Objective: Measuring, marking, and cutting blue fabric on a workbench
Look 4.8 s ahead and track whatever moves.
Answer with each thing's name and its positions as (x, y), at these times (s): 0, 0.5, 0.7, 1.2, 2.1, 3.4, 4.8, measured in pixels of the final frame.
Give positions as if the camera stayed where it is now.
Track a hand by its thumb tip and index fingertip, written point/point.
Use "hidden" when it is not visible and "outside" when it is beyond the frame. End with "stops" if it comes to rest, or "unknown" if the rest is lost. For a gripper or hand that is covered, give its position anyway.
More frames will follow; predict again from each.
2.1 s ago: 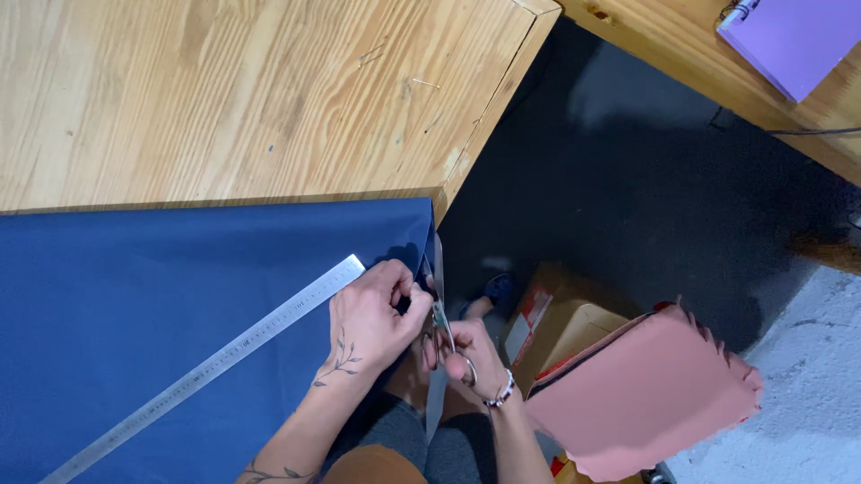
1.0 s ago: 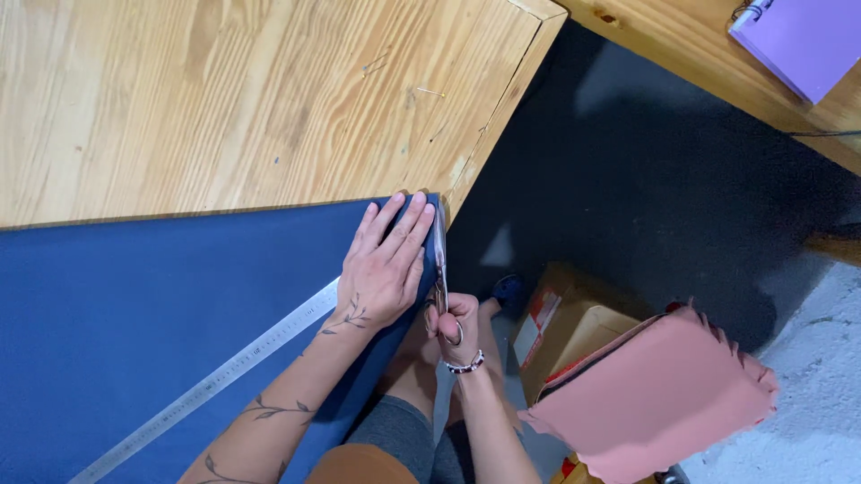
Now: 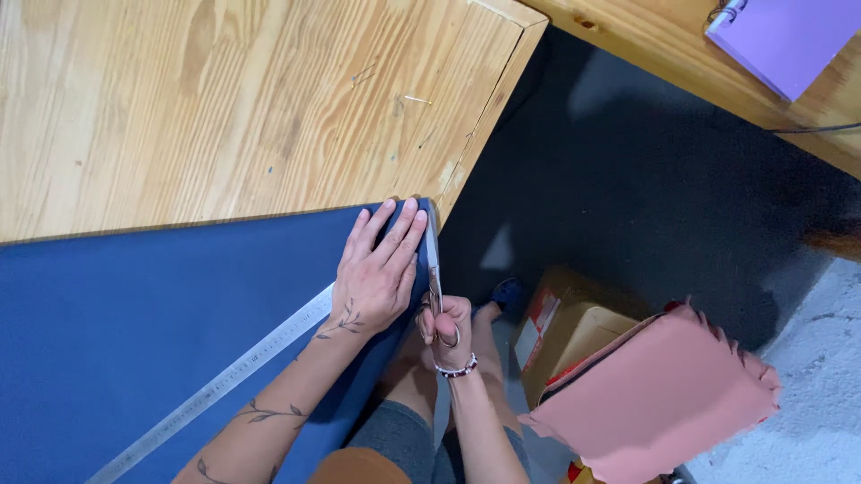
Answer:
navy blue fabric sheet: (182, 347) (170, 355) (168, 355) (104, 423) (162, 377) (165, 370) (173, 367)
silver scissors: (436, 280) (463, 293) (501, 283) (503, 281) (463, 362) (424, 324) (421, 320)
left hand: (415, 251)/(427, 213) (444, 258)/(420, 215) (442, 249)/(421, 217) (416, 271)/(420, 239) (412, 277)/(416, 252) (411, 280)/(417, 257) (408, 278)/(420, 245)
right hand: (445, 319)/(431, 331) (456, 330)/(453, 343) (444, 306)/(454, 309) (429, 286)/(459, 283) (497, 417)/(458, 404) (430, 370)/(399, 367) (436, 364)/(406, 369)

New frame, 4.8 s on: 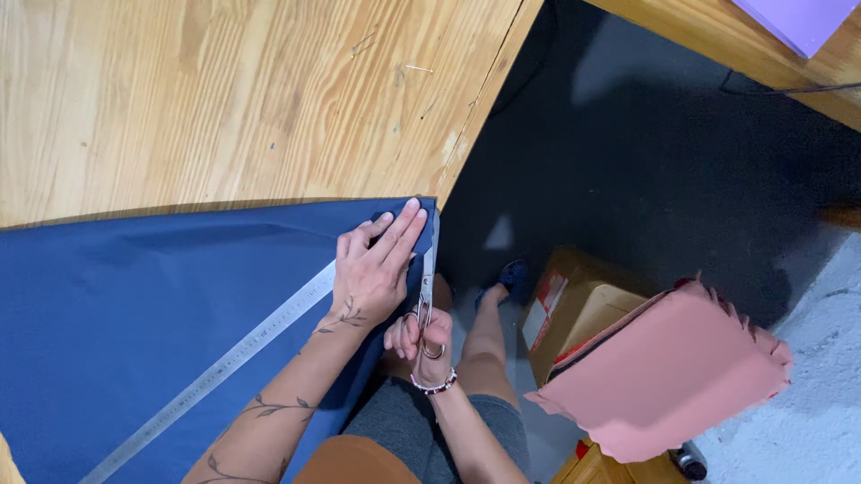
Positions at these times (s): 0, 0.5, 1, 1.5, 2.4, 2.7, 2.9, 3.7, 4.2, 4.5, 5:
navy blue fabric sheet: (182, 333) (186, 330) (192, 328) (195, 326) (107, 347) (97, 360) (125, 360) (110, 300) (107, 319) (115, 317) (91, 345)
silver scissors: (426, 290) (428, 290) (444, 285) (495, 222) outside stops
left hand: (412, 247)/(424, 213) (413, 247)/(424, 211) (414, 247)/(424, 210) (409, 245)/(404, 209) (255, 223)/(239, 190) (263, 218)/(248, 196) (257, 204)/(240, 187) (219, 161)/(158, 138) (309, 223)/(211, 193) (229, 168)/(133, 166) (344, 351)/(363, 351)
right hand: (443, 334)/(413, 341) (447, 333)/(414, 342) (458, 317)/(426, 337) (457, 253)/(463, 283) (381, 56)/(376, 28) (401, 44)/(405, 37) (446, 56)/(452, 41) (441, 95)/(445, 82) (433, 92)/(434, 79) (431, 91)/(430, 82) (344, 308)/(328, 303)

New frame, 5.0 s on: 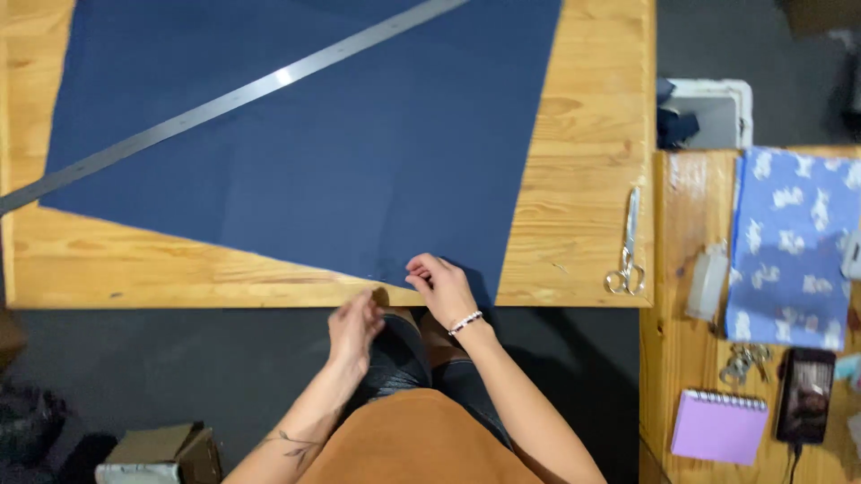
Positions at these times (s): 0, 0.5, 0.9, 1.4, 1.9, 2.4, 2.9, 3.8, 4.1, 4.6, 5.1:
navy blue fabric sheet: (303, 121) (315, 118) (313, 124) (309, 125) (329, 116) stops
translucent plastic case cover with hang tab: (708, 278) (708, 278) (708, 278) (708, 278) (708, 278) (686, 265) (556, 265) (587, 231) (587, 231) (584, 231) (579, 244)
translucent plastic case base: (702, 304) (702, 304) (702, 304) (702, 304) (702, 304) (674, 281) (497, 243) (498, 259) (518, 256) stops
left hand: (371, 290)/(371, 299) (373, 275)/(378, 282) (373, 278)/(374, 288) (378, 287)/(380, 297) (515, 306)/(514, 305) (558, 321)/(555, 279) (498, 256)/(506, 236) (496, 272)/(497, 249) (510, 266)/(518, 243) (517, 268)/(511, 239) (520, 278)/(516, 251)
right hand: (410, 280)/(410, 269) (387, 286)/(385, 277) (385, 284)/(379, 275) (547, 270)/(543, 265) (593, 277)/(593, 272) (676, 281)/(706, 275) (547, 270)/(566, 244) (556, 269)/(560, 269) (561, 259)/(557, 260) (596, 243)/(601, 222) (555, 257)/(576, 239)

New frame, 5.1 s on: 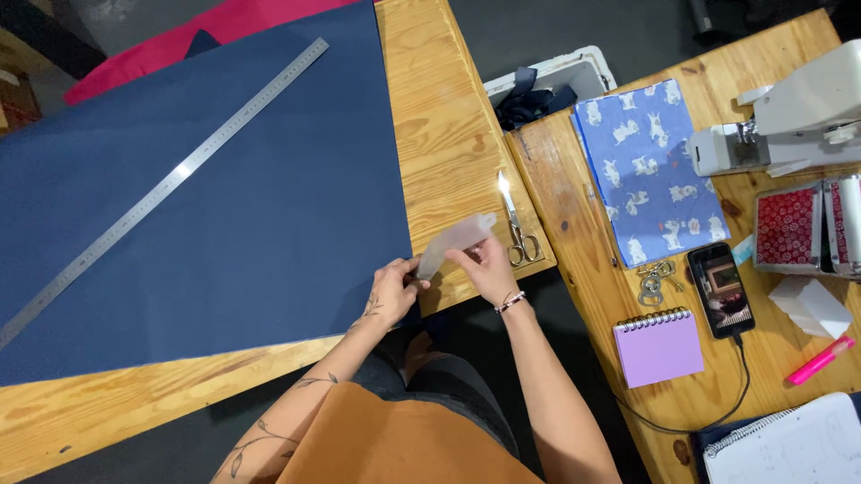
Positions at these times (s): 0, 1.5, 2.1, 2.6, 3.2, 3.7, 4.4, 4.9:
navy blue fabric sheet: (215, 202) (215, 202) (204, 213) (194, 225) (216, 227) (233, 272) (211, 291) (201, 295)
long steel ruler: (161, 191) (161, 191) (161, 191) (108, 248) (195, 200) (423, 146) (338, 135) (338, 135)
translucent plastic case cover with hang tab: (465, 234) (568, 185) stops
translucent plastic case base: (430, 261) (577, 205) stops
left hand: (429, 283)/(420, 260) (361, 331)/(347, 293) (181, 354)/(201, 350) (182, 346)/(172, 368) (199, 336)/(206, 346) (256, 403)/(267, 402) (198, 425)/(207, 417) (210, 437)/(212, 432)
right hand: (446, 253)/(458, 231) (381, 251)/(375, 236) (223, 223)/(213, 208) (214, 197)/(201, 170) (290, 215)/(300, 216) (465, 215)/(469, 230) (358, 206)/(362, 188) (141, 137)/(162, 126)

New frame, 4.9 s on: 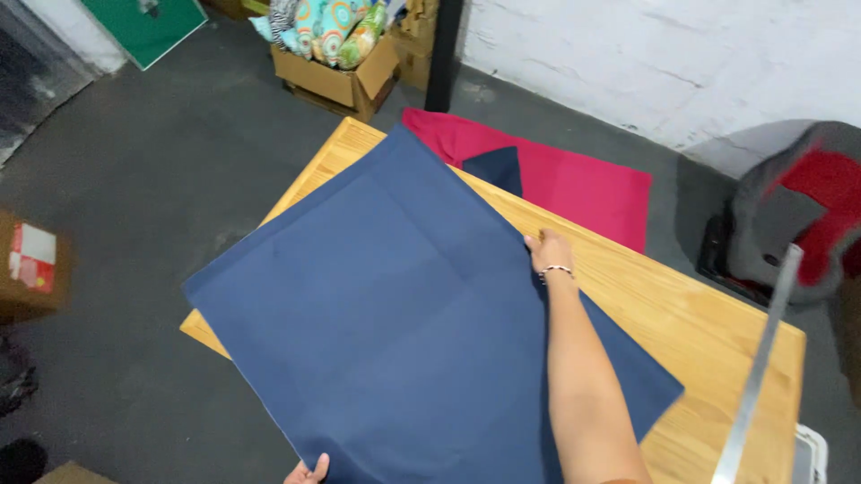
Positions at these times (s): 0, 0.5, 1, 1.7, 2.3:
navy blue fabric sheet: (410, 329) (407, 320) (470, 192) (465, 348) (467, 353)
left hand: (327, 451)/(322, 442) (247, 387)/(253, 378) (218, 110)/(208, 133) (311, 372)/(302, 377) (316, 365)/(317, 369)
right hand: (526, 236)/(539, 238) (556, 268)/(574, 281) (826, 192)/(823, 233) (614, 441)/(631, 456) outside/(429, 417)

